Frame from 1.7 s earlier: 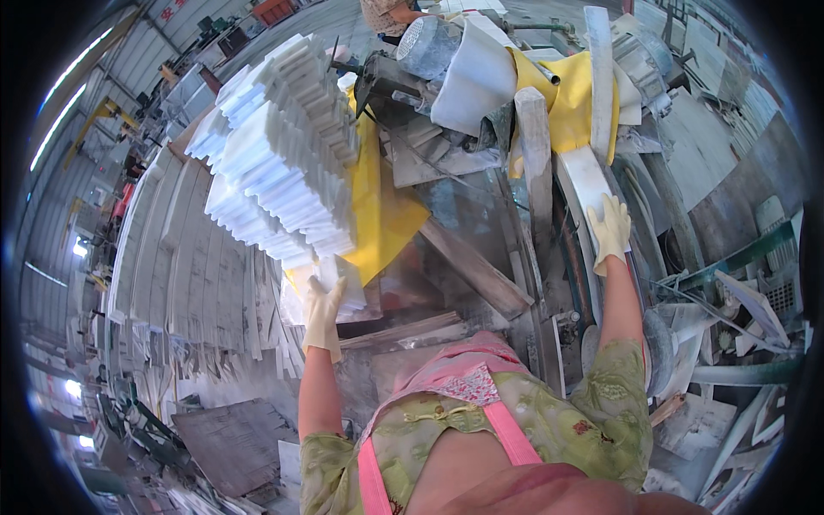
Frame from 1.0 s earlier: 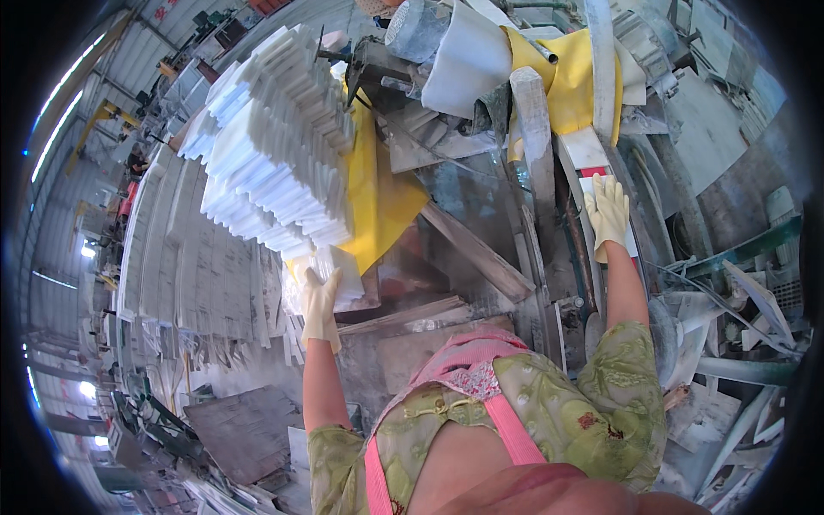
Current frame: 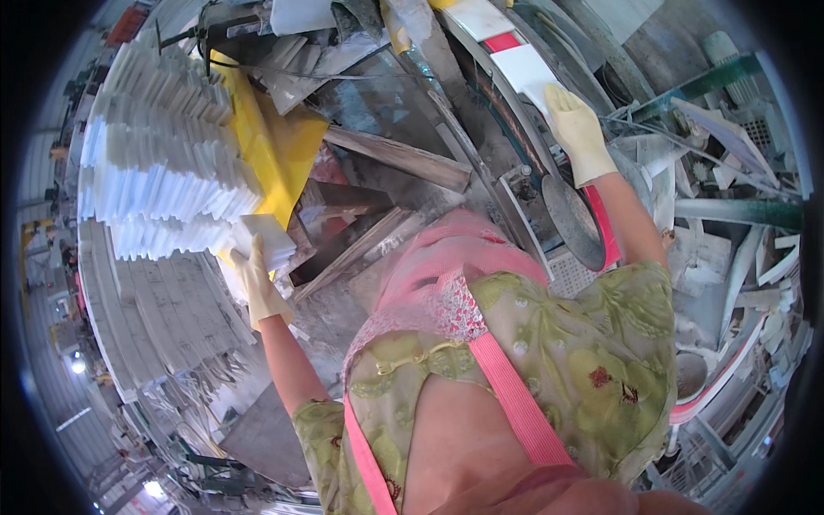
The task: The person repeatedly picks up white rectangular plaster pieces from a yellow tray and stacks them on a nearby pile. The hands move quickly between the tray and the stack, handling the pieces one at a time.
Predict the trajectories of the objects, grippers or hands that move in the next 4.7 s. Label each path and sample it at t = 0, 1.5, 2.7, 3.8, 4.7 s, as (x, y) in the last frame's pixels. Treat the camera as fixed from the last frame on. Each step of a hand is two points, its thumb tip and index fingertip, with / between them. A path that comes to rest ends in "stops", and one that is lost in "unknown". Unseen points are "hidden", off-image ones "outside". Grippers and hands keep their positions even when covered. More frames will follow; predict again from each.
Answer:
bunch of white tiles: (530, 79) (295, 202) hidden hidden hidden
left hand: (254, 234)/(239, 239) (278, 215)/(264, 232) (277, 249)/(233, 219) (242, 259)/(242, 258) (260, 241)/(250, 238)
right hand: (552, 108)/(546, 86) (287, 217)/(285, 197) (280, 230)/(276, 213) (236, 222)/(255, 219) (283, 231)/(237, 246)

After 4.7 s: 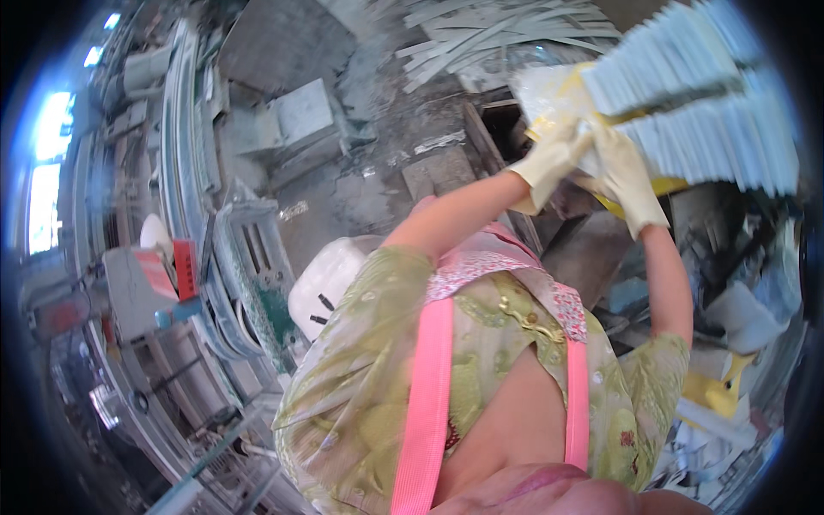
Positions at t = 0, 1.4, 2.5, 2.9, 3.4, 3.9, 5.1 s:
small stack of white tiles: (586, 149) outside outside outside outside outside outside
left hand: (586, 148)/(589, 130) outside outside stops
right hand: (584, 174)/(591, 117) outside outside outside outside outside outside

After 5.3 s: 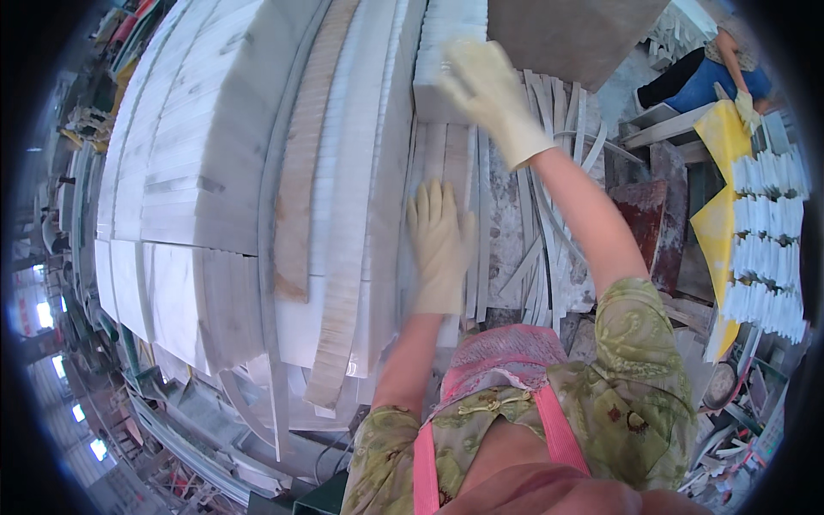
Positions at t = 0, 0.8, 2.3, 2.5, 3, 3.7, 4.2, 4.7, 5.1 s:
left hand: (469, 214)/(444, 184) (449, 193)/(428, 167) (451, 357)/(441, 350) (465, 356)/(454, 350) (565, 337)/(552, 321) (680, 405)/(677, 401) (713, 403)/(710, 401) (728, 385)/(726, 383) (744, 378)/(741, 372)
right hand: (441, 80)/(448, 47) (571, 353)/(571, 355) (521, 486)/(513, 484) (524, 484)/(516, 482) (553, 462)/(544, 460) (629, 455)/(621, 451) (671, 436)/(661, 434) (689, 430)/(681, 427) (730, 406)/(728, 401)

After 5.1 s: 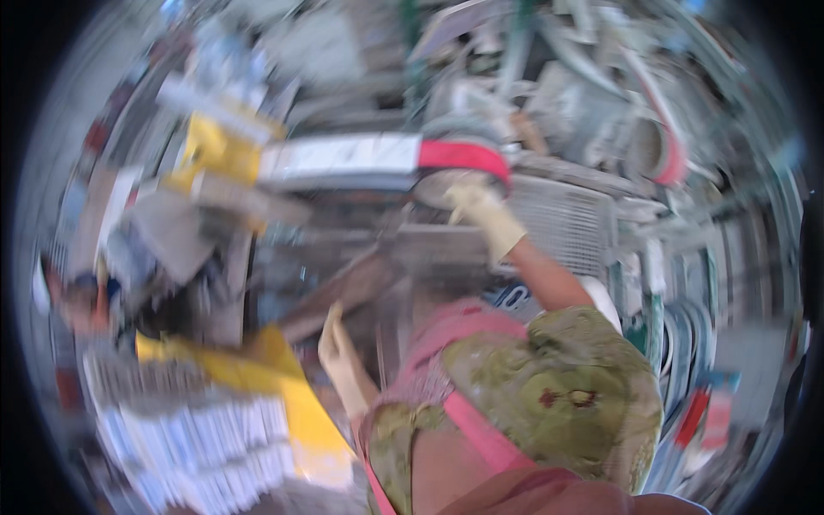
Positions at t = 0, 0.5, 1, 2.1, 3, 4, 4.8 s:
small stack of white tiles: (399, 153) (399, 151) (396, 155) (353, 153) hidden hidden hidden
left hand: (337, 321)/(340, 307) (341, 283)/(342, 275) (355, 268)/(360, 263) (348, 273)/(349, 266) (287, 424)/(300, 435) (291, 430)/(291, 431) (287, 423)/(290, 422)
right hand: (452, 197)/(448, 197) (428, 174)/(406, 150) (400, 171)/(382, 157) (359, 175)/(354, 166) (317, 430)/(299, 427) (299, 368)/(285, 365) (299, 370)/(286, 367)

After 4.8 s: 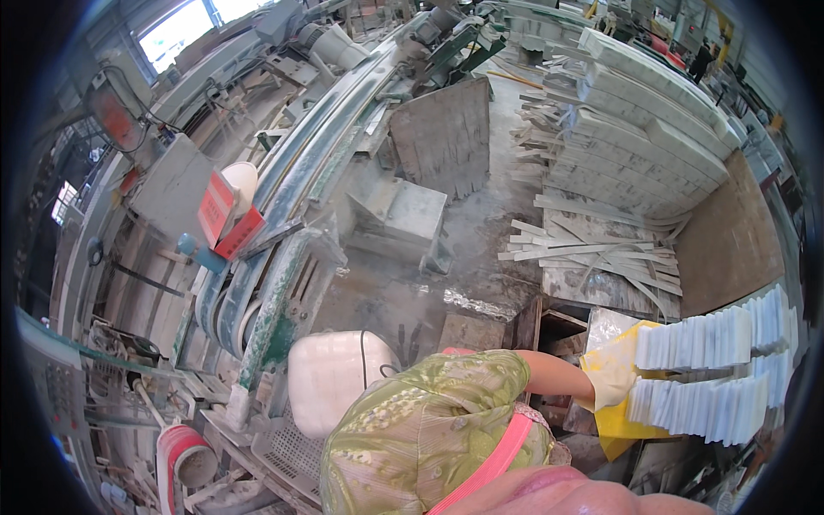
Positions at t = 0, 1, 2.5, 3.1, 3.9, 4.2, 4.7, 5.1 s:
small stack of white tiles: hidden hidden (604, 356) (616, 362) (590, 392) (612, 360) (599, 355) (599, 357)
bunch of white tiles: hidden hidden outside outside (590, 403) hidden hidden hidden
left hand: (625, 385)/(621, 381) (614, 381)/(618, 370) (626, 362)/(624, 348) (619, 378)/(621, 355) (622, 403)/(611, 382) (613, 387)/(621, 358) (613, 363)/(622, 333) (614, 366)/(622, 341)
right hand: (595, 439)/(606, 436) outside outside outside (619, 394)/(625, 387) (583, 446)/(594, 441) outside outside

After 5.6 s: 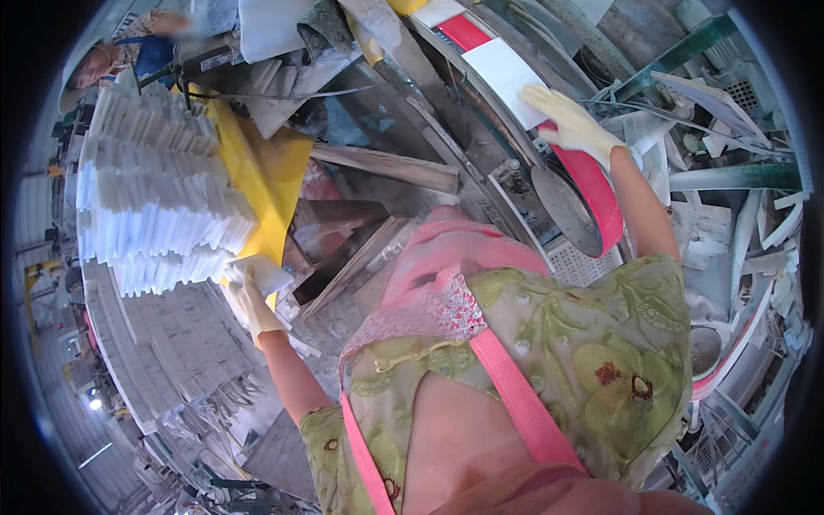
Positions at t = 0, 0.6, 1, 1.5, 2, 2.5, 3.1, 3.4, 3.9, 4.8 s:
small stack of white tiles: (259, 276) (262, 276) (265, 277) (264, 266) (264, 267) (270, 253) (262, 266) (264, 267) (260, 280) (261, 268)
bunch of white tiles: (511, 82) (493, 68) (496, 65) (322, 187) (247, 274) hidden hidden hidden hidden hidden
white square tile: (438, 13) (438, 13) (438, 13) (438, 13) (438, 13) (438, 13) (438, 13) (438, 13) (459, 31) (496, 67)
left hand: (246, 264)/(239, 267) (247, 269)/(238, 268) (250, 265)/(239, 267) (252, 252)/(259, 265) (244, 257)/(263, 267) (248, 252)/(264, 264) (263, 248)/(261, 259) (258, 259)/(251, 276) (256, 273)/(245, 289) (253, 260)/(244, 276)
right hand: (539, 128)/(519, 90) (522, 83)/(511, 58) (513, 80)/(500, 53) (342, 151)/(340, 143) (260, 280)/(249, 247) (296, 268)/(271, 228) (292, 270)/(286, 256) (392, 73)/(397, 71) (421, 25)/(431, 7) (516, 86)/(497, 56)

